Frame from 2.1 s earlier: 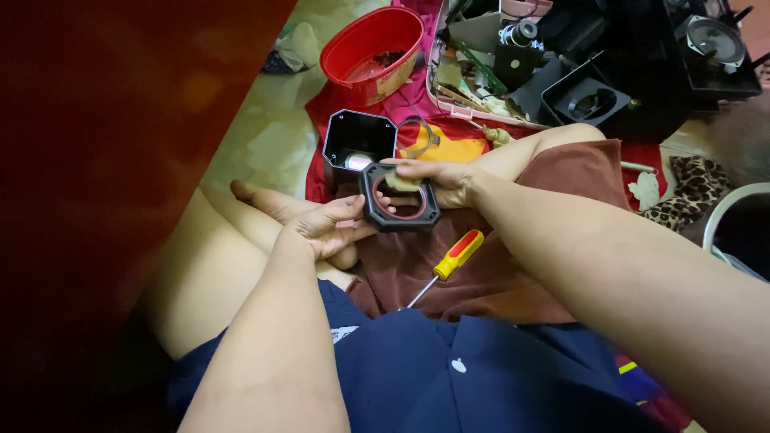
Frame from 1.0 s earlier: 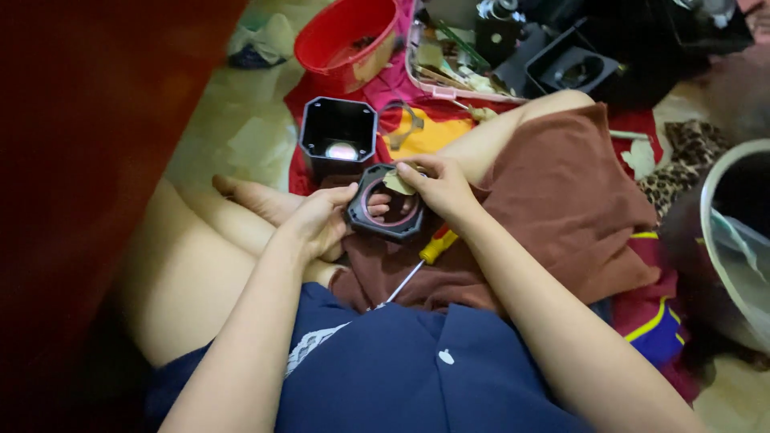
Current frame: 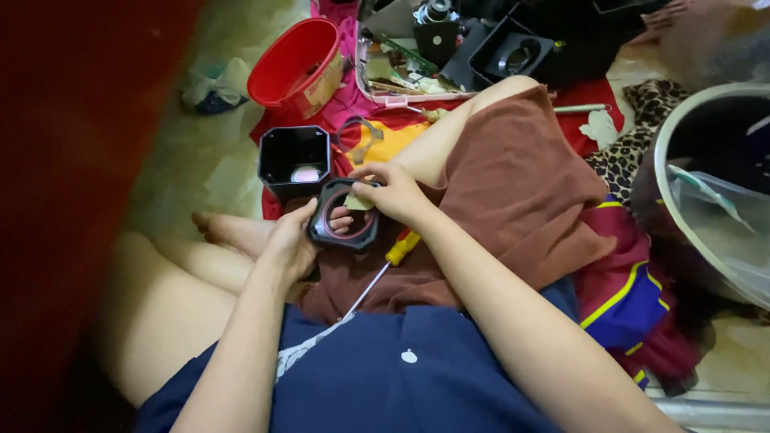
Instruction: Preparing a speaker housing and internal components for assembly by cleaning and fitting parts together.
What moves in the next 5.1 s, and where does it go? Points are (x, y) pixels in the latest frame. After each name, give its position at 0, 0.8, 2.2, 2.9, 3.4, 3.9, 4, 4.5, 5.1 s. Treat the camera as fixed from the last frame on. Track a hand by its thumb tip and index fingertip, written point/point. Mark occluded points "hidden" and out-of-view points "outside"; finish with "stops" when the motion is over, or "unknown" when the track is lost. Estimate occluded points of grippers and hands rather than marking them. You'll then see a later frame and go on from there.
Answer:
black octagonal speaker faceplate with red ring: (345, 214) (351, 214) (349, 213) (349, 213) (350, 213) (355, 238) (358, 238) (353, 201) (355, 225)
small tan piece of sandpaper: (359, 200) (355, 196) (355, 205) (355, 190) (359, 193) (356, 215) (359, 215) (366, 200) (380, 192)
left hand: (311, 195)/(331, 204) (340, 205)/(338, 208) (337, 205)/(337, 209) (336, 204)/(337, 207) (337, 204)/(337, 207) (313, 189)/(343, 213) (312, 188)/(348, 213) (318, 194)/(337, 200) (326, 200)/(336, 206)
right hand: (356, 185)/(350, 172) (349, 181)/(356, 179) (348, 192)/(352, 181) (353, 175)/(352, 182) (354, 175)/(351, 180) (339, 203)/(352, 196) (342, 203)/(345, 195) (353, 192)/(365, 164) (370, 175)/(388, 174)

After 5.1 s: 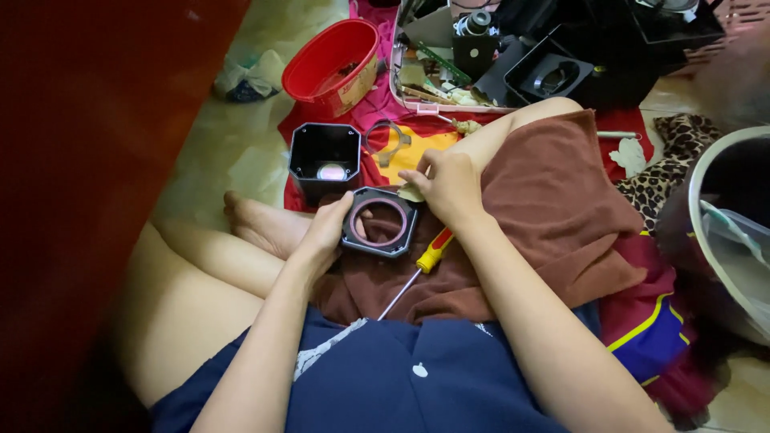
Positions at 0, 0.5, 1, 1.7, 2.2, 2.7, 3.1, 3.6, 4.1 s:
small tan piece of sandpaper: (411, 192) (397, 194) (381, 202) (356, 215) (355, 230) (355, 236) (357, 241) (361, 240) (378, 256)
left hand: (355, 194)/(363, 201) (357, 185)/(382, 204) (339, 182)/(364, 204) (329, 179)/(356, 209) (325, 187)/(351, 212) (335, 189)/(360, 212) (336, 190)/(362, 212) (343, 193)/(367, 216) (358, 197)/(377, 223)
right hand: (404, 174)/(421, 175) (394, 186)/(399, 178) (349, 215)/(353, 208) (352, 209)/(357, 201) (344, 220)/(345, 210) (348, 229)/(351, 218) (352, 246)/(359, 229) (361, 250)/(368, 233) (375, 271)/(366, 256)

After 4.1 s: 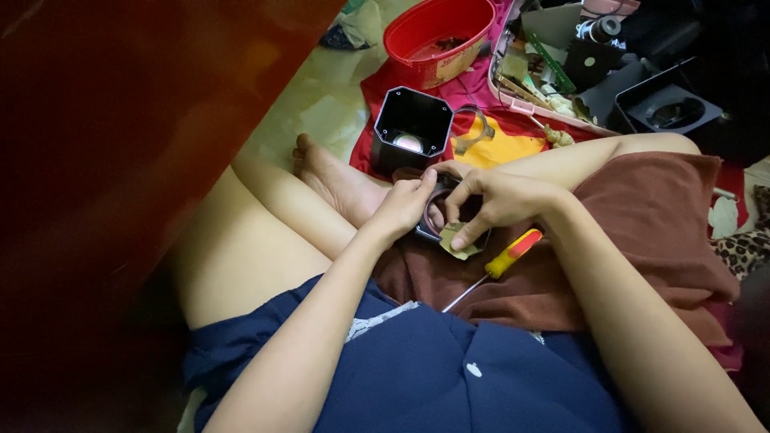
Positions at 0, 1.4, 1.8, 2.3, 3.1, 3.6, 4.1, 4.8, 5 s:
black octagonal speaker faceplate with red ring: (451, 213) (453, 216) (453, 217) (451, 216) (450, 216) (449, 217) (449, 211) (440, 193) (441, 193)
small tan piece of sandpaper: (457, 241) (452, 233) (439, 220) (438, 209) (442, 189) (443, 195) (444, 194) (444, 184) (444, 180)
left hand: (442, 175)/(444, 206) (436, 174)/(443, 206) (434, 173)/(436, 199) (436, 170)/(436, 191) (431, 164)/(443, 195) (422, 163)/(434, 197) (427, 159)/(435, 191) (418, 144)/(423, 173) (425, 148)/(423, 174)
right hand: (451, 255)/(444, 237) (446, 248)/(453, 228) (439, 235)/(448, 218) (437, 215)/(447, 202) (438, 189)/(446, 179) (439, 194)/(457, 189) (438, 194)/(454, 190) (436, 184)/(450, 182) (432, 182)/(447, 183)

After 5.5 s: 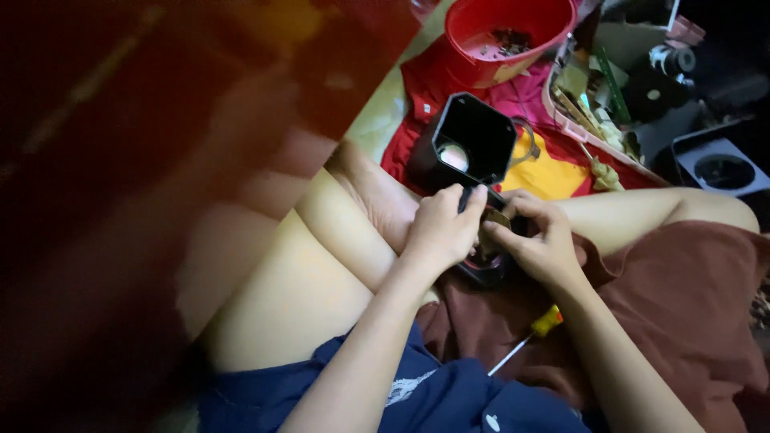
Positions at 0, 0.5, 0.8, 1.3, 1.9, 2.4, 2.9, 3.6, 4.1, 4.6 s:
small tan piece of sandpaper: (493, 230) (499, 240) (489, 244) (491, 235) (495, 226) (492, 226) (491, 221) stops
right hand: (487, 229)/(501, 235) (488, 237)/(500, 243) (480, 246)/(490, 244) (476, 237)/(486, 235) (478, 229)/(491, 233) (479, 228)/(494, 232) (479, 217)/(492, 227) (481, 209)/(492, 218) (486, 213)/(501, 221) (485, 215)/(499, 224)

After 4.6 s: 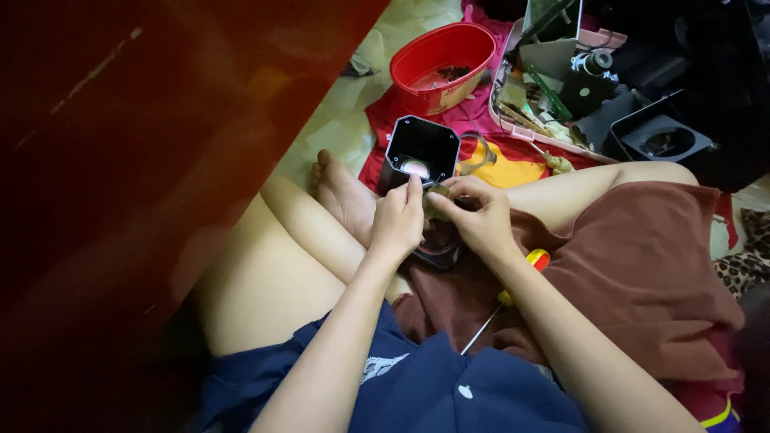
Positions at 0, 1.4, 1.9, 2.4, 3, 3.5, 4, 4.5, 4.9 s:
right hand: (430, 200)/(444, 205) (427, 211)/(436, 211) (432, 198)/(446, 204) (439, 194)/(436, 194) (439, 195)/(434, 192) (437, 205)/(433, 195) (436, 206)/(430, 198) stops

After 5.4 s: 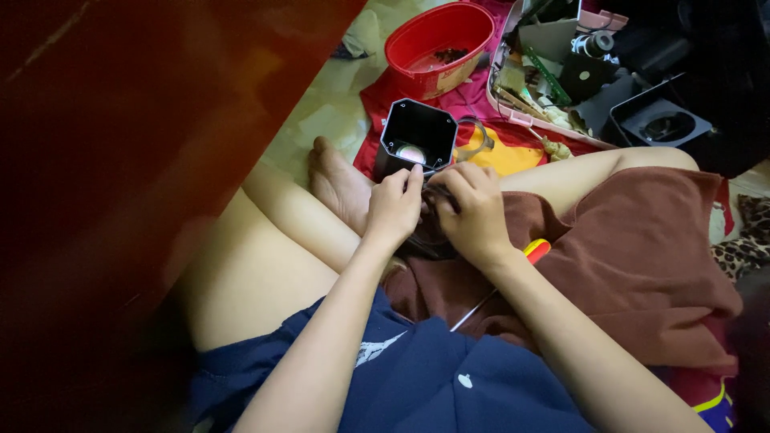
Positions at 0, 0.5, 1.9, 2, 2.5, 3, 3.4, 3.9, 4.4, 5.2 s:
black octagonal speaker faceplate with red ring: (430, 215) (430, 216) (431, 216) (429, 216) (430, 217) (432, 217) (416, 186) (425, 190) (432, 194) (430, 197)
small tan piece of sandpaper: hidden hidden hidden hidden hidden hidden (457, 182) (464, 168) (464, 167) (458, 172)
left hand: (417, 167)/(422, 191) (415, 167)/(421, 191) (419, 169)/(424, 190) (418, 167)/(423, 192) (419, 168)/(422, 194) (422, 170)/(420, 179) (372, 157)/(377, 164) (388, 155)/(397, 162) (397, 160)/(406, 165) (395, 163)/(404, 172)
right hand: (435, 193)/(429, 185) (435, 197)/(429, 187) (434, 191)/(426, 185) (432, 195)/(424, 188) (436, 194)/(426, 188) (440, 184)/(437, 180) (446, 172)/(448, 174) (448, 171)/(461, 133) (453, 171)/(457, 152) (453, 165)/(451, 162)

